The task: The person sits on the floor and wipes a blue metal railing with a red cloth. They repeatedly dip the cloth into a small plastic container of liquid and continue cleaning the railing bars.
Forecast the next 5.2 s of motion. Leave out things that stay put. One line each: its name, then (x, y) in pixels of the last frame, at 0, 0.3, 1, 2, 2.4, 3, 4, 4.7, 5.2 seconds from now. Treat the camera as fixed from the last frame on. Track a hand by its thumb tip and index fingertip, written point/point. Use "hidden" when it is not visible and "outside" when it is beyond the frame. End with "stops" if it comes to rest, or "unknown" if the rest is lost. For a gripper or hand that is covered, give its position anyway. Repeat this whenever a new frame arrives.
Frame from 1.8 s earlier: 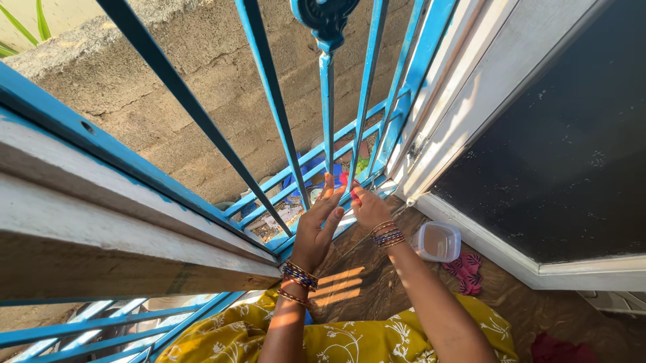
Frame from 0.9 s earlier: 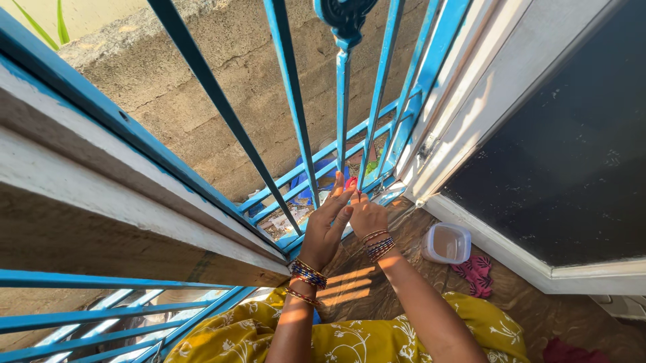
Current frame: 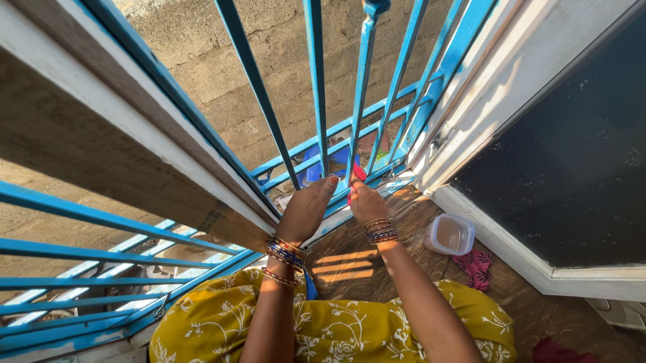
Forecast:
small red cleaning cloth: (358, 175) (339, 195) (338, 189) (331, 195) (330, 199) (327, 205) hidden hidden hidden
left hand: (332, 180)/(333, 189) (317, 173)/(315, 162) (315, 185)/(321, 169) (307, 174)/(326, 170) (300, 172)/(316, 165) (298, 180)/(318, 163) (293, 177)/(318, 165) stops
right hand: (353, 190)/(354, 182) (345, 198)/(340, 189) (330, 203)/(330, 202) (332, 204)/(331, 202) (327, 211)/(324, 201) (319, 217)/(317, 209) (290, 240)/(294, 237) (318, 228)/(315, 219) (316, 213)/(315, 210)

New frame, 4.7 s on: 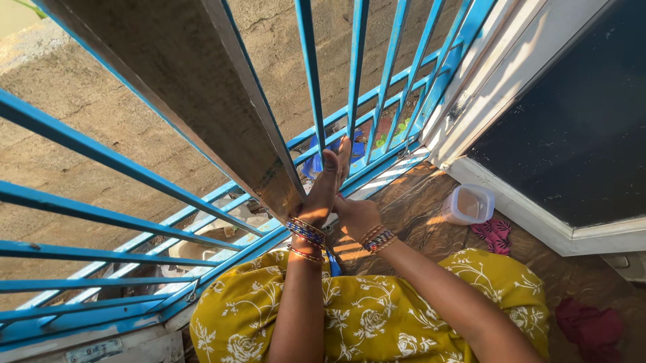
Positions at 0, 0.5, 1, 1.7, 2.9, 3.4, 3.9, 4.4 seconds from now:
small red cleaning cloth: hidden hidden (347, 189) (353, 171) (375, 154) (385, 171) (374, 154) (394, 150)
left hand: (325, 154)/(348, 141) (328, 153)/(347, 142) (324, 151)/(347, 143) (343, 152)/(345, 145) (363, 153)/(371, 144) (362, 152)/(370, 144) (367, 153)/(369, 144) (375, 158)/(373, 142)
right hand: (340, 211)/(337, 203) (337, 197)/(336, 194) (354, 193)/(351, 186) (372, 178)/(357, 160) (377, 165)/(377, 151) (391, 169)/(386, 162) (386, 170)/(381, 153) (400, 159)/(399, 149)

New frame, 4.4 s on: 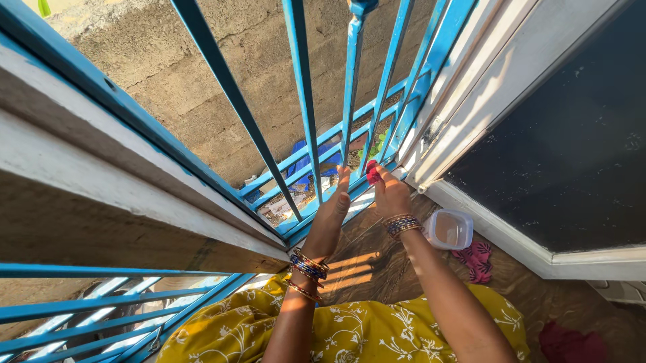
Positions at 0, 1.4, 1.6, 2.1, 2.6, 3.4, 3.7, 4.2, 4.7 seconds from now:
small red cleaning cloth: (372, 172) (372, 162) (371, 196) (389, 161) (389, 162) (375, 159) (368, 168) (353, 179) (353, 185)
right hand: (378, 183)/(378, 171) (375, 176)/(375, 164) (374, 197)/(375, 189) (394, 169)/(393, 153) (388, 175)/(391, 164) (376, 175)/(376, 154) (366, 181)/(368, 173) (363, 191)/(357, 165) (355, 190)/(355, 179)

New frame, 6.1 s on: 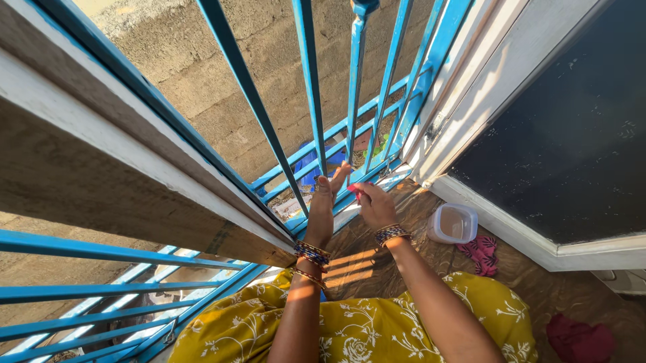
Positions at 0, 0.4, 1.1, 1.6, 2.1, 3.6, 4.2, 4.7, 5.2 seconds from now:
small red cleaning cloth: (354, 192) (355, 179) (359, 220) (368, 239) (403, 216) (411, 204) (384, 204) (354, 161) (341, 180)
left hand: (319, 178)/(346, 168) (319, 178)/(330, 186) (351, 210)/(352, 203) (370, 240)/(363, 234) outside outside (354, 254)/(354, 224) (314, 197)/(317, 171) (317, 204)/(317, 174)
right hand: (362, 193)/(355, 183) (356, 180)/(351, 173) (359, 210)/(354, 204) (373, 231)/(377, 226) (414, 204)/(414, 206) (421, 202)/(421, 199) (389, 201)/(393, 197) (354, 162)/(365, 143) (340, 175)/(351, 169)

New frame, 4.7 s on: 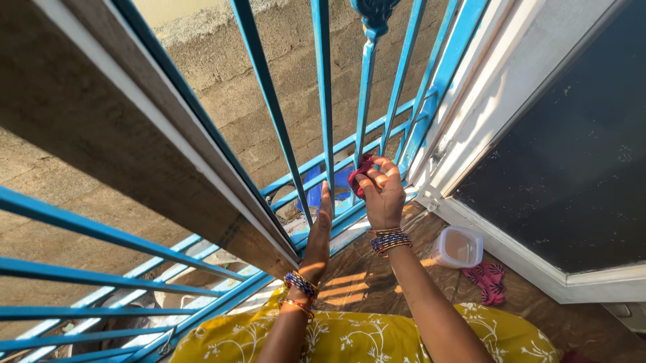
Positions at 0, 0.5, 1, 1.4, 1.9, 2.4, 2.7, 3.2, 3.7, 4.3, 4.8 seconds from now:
small red cleaning cloth: (360, 177) (347, 196) (347, 178) (345, 185) (348, 195) (344, 200) (351, 186) (344, 201) (348, 212) (328, 195) (329, 213)
left hand: (321, 210)/(324, 185) (323, 216)/(324, 188) (323, 219)/(324, 191) (322, 219)/(323, 190) (320, 219)/(323, 193) (318, 216)/(322, 189) (319, 220)/(322, 190) (315, 231)/(323, 206) (305, 239)/(319, 209) (298, 230)/(312, 195) (301, 240)/(315, 209)
right hand: (360, 178)/(371, 161) (346, 191)/(356, 186) (351, 178)/(357, 177) (352, 183)/(358, 181) (358, 187)/(355, 182) (353, 195)/(349, 191) (356, 172)/(349, 173) (355, 201)/(358, 194) (352, 207)/(358, 210) (332, 198)/(331, 186) (326, 217)/(332, 210)

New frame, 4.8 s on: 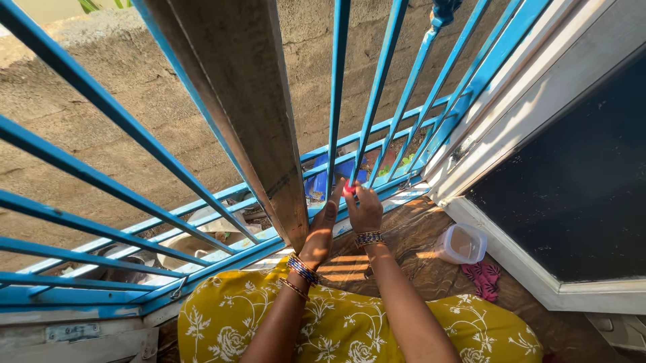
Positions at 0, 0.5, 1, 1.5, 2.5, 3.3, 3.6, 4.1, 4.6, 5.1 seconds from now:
small red cleaning cloth: (349, 190) (351, 170) (349, 177) (343, 191) (340, 178) (323, 185) (327, 178) (329, 181) (362, 181) (393, 181)
left hand: (331, 202)/(342, 179) (325, 197)/(339, 174) (328, 205)/(339, 181) (335, 201)/(340, 175) (331, 210)/(326, 175) (313, 217)/(314, 159) (319, 217)/(318, 163) (316, 227)/(317, 168) (320, 227)/(324, 175) (354, 215)/(363, 190)
right hand: (346, 193)/(352, 188) (353, 167)/(348, 165) (350, 178)/(349, 177) (343, 189)/(348, 186) (343, 189)/(342, 171) (324, 189)/(322, 185) (328, 184)/(328, 183) (324, 180)/(330, 171) (324, 201)/(327, 194) (405, 179)/(396, 173)

